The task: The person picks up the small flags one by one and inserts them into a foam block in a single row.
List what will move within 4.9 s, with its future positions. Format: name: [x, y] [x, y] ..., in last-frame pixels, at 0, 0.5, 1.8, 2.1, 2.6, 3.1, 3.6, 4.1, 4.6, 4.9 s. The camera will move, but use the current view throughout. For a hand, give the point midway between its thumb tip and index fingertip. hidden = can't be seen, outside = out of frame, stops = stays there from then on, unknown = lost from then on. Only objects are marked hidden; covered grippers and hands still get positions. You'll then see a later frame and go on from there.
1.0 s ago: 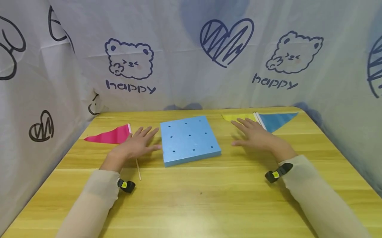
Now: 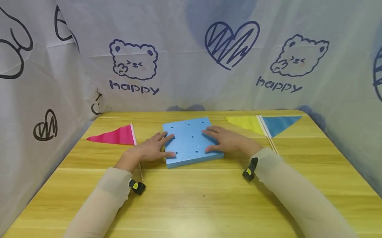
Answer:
blue foam block with holes: [193, 141] [194, 142] [210, 152] [213, 155] stops

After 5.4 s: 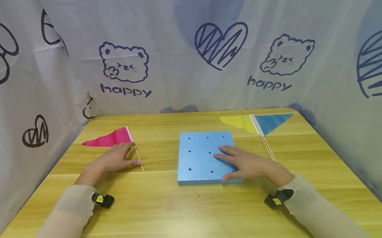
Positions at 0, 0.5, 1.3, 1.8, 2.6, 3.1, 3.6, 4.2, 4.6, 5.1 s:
pink pennant flag: [118, 138] [133, 133] [139, 133] [145, 132] [144, 122] [151, 115] [152, 106] [155, 91] [161, 84] [170, 81]
left hand: [140, 152] [142, 155] [135, 155] [132, 155] [130, 146] [131, 141] [137, 135] [148, 124] [160, 117] [169, 113]

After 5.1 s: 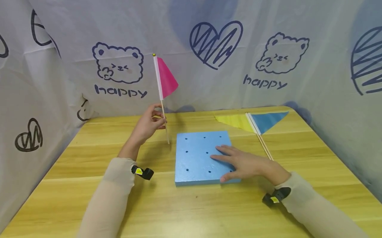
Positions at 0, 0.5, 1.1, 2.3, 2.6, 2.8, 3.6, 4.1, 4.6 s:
pink pennant flag: [165, 81] [176, 78] [179, 81] [187, 88] [187, 88] [187, 88] [190, 88] stops
left hand: [165, 113] [175, 110] [180, 112] [183, 119] [183, 119] [183, 119] [179, 125] [177, 136] [179, 147]

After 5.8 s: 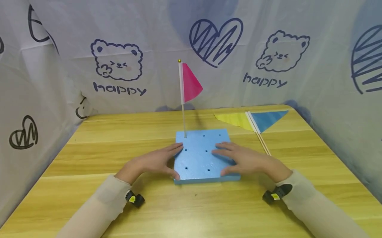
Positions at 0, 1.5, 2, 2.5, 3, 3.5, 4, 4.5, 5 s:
blue pennant flag: [263, 121] [263, 121] [263, 121] [264, 120] [264, 120] [265, 119] [267, 112] [262, 101] [261, 93]
right hand: [214, 160] [252, 133] [256, 139] [261, 140] [264, 141] [265, 139] [263, 133] [262, 124] [255, 120]

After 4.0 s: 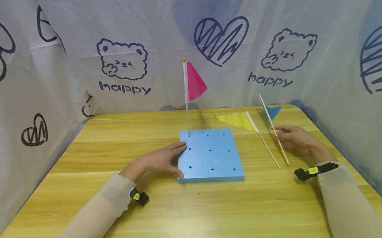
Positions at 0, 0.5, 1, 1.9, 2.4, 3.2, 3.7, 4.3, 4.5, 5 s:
blue pennant flag: [272, 112] [267, 100] [267, 93] [250, 82] [238, 74] [224, 78] [218, 81] [213, 84] [215, 85] [217, 85]
right hand: [268, 133] [266, 124] [259, 119] [239, 116] [224, 107] [210, 107] [205, 111] [203, 115] stops

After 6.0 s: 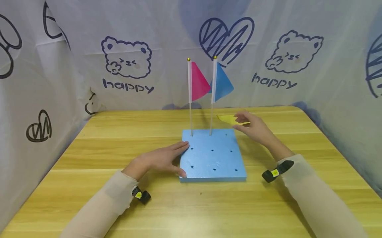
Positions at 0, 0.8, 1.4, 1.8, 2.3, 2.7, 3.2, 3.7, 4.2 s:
yellow pennant flag: [233, 120] [233, 120] [233, 120] [233, 120] [244, 126] [244, 130] [241, 128] [247, 116] [255, 106]
right hand: [231, 121] [249, 131] [253, 138] [258, 140] [264, 139] [267, 139] [265, 138] [265, 132] [261, 128]

